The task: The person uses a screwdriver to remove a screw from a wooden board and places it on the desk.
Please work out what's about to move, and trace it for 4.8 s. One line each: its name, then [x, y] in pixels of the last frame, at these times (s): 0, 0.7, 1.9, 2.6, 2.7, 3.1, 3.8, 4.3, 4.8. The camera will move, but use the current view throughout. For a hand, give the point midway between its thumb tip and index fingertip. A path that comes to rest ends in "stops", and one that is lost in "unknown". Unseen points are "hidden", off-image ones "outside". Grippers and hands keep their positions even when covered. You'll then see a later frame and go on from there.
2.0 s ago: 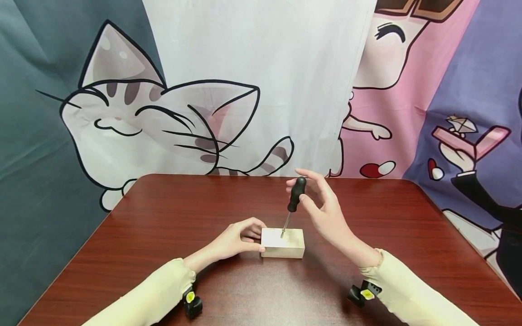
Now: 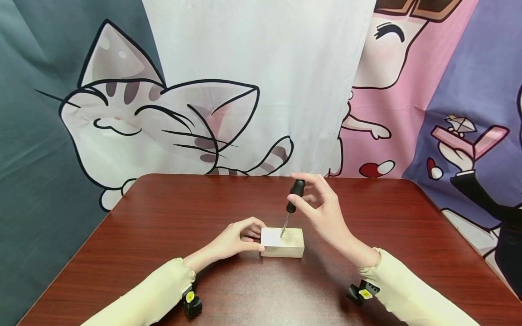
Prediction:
right hand: [290, 187] [292, 188] [294, 185] [295, 186] [296, 185] [297, 185] [300, 182] [298, 182] [294, 184]

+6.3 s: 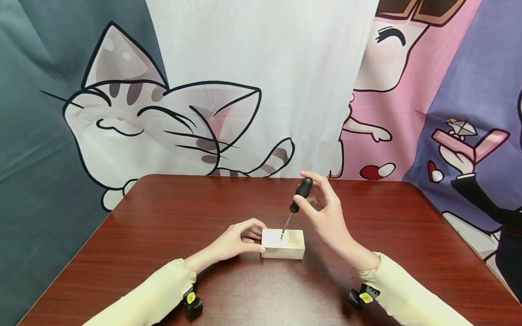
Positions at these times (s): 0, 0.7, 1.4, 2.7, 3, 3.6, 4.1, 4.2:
black-handled screwdriver: [298, 203] [299, 202] [298, 201] [304, 198] [313, 201] [325, 214] [335, 222] [337, 225]
right hand: [298, 186] [298, 185] [301, 184] [317, 196] [325, 200] [337, 216] [347, 226] [349, 229]

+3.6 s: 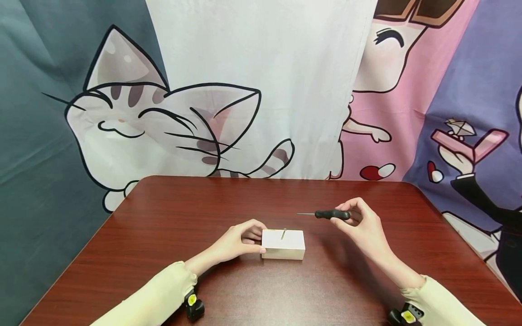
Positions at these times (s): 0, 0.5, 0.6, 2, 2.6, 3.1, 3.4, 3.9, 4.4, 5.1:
black-handled screwdriver: [325, 215] [335, 223] [337, 225] [337, 247] [339, 251] stops
small metal screw: [284, 234] [284, 234] [284, 234] [284, 234] [284, 234] [285, 236] [285, 235] [283, 233] [273, 228] [253, 229]
left hand: [266, 242] [266, 242] [266, 242] [280, 230] [285, 236] [285, 237] [285, 236] [284, 234] [273, 229] [252, 233]
right hand: [337, 216] [347, 227] [349, 229] [344, 252] [343, 261] stops

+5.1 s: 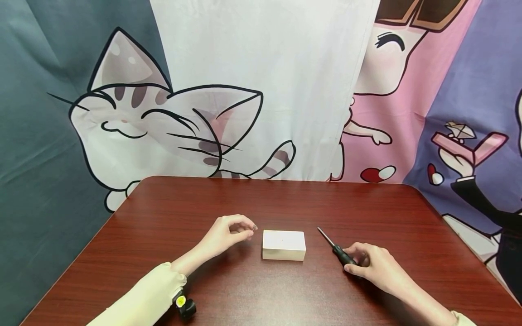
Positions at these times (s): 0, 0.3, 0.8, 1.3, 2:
small metal screw: [254, 230] [249, 232] [239, 232] [225, 233] hidden
left hand: [253, 233] [248, 235] [237, 235] [223, 236] unknown

